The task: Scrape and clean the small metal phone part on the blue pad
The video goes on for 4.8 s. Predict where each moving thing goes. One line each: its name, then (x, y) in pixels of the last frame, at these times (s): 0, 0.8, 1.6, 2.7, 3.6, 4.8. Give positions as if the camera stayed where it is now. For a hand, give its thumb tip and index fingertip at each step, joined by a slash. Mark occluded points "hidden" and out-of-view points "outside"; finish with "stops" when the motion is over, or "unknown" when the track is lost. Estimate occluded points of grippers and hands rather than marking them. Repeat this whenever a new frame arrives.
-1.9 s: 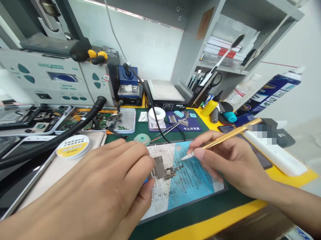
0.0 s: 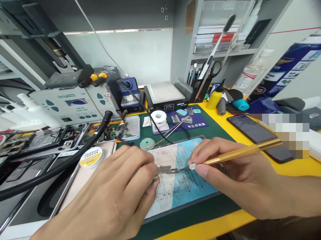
gold-handled precision knife: (232, 155) (227, 155) (222, 144) (219, 146) (230, 142) (239, 154)
left hand: (152, 177)/(156, 176) (153, 177)/(156, 176) (152, 175)/(156, 164) (153, 177)/(156, 167) (153, 178)/(156, 169) (151, 174)/(159, 163)
right hand: (195, 166)/(198, 170) (192, 165)/(197, 172) (190, 161)/(199, 155) (195, 154)/(200, 156) (195, 154)/(200, 156) (204, 167)/(209, 167)

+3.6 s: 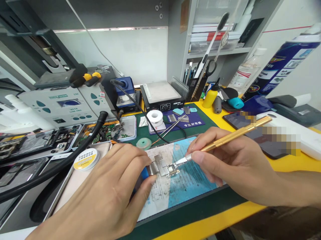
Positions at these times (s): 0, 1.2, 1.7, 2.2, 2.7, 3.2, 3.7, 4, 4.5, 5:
gold-handled precision knife: (224, 140) (232, 152) (224, 141) (214, 136) (211, 137) (221, 135) (222, 146) (227, 151) (240, 151) (234, 151)
small metal phone part with blue tab: (161, 165) (162, 167) (162, 166) (151, 161) (146, 158) (160, 165) (162, 167) stops
left hand: (149, 178)/(151, 169) (147, 175)/(154, 163) (148, 174)/(156, 161) (140, 169)/(149, 167) (136, 163)/(148, 176) (148, 170)/(148, 164) (150, 171)/(153, 165) (147, 176)/(154, 171) stops
right hand: (190, 153)/(195, 155) (198, 165)/(203, 166) (199, 149)/(201, 153) (195, 138)/(197, 151) (193, 139)/(196, 152) (195, 142)/(205, 151) (202, 148)/(203, 166) (201, 156)/(202, 173) (197, 157)/(199, 170) (194, 159)/(199, 175)

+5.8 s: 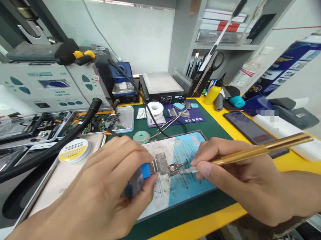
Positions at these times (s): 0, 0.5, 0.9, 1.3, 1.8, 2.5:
gold-handled precision knife: (247, 154) (248, 155) (247, 155) (247, 154) (252, 148) (260, 171)
right hand: (195, 162)/(201, 177) (196, 165)/(199, 178) (195, 162)/(202, 177) (198, 164)/(201, 178) (203, 156)/(206, 166) (209, 173)/(207, 174)

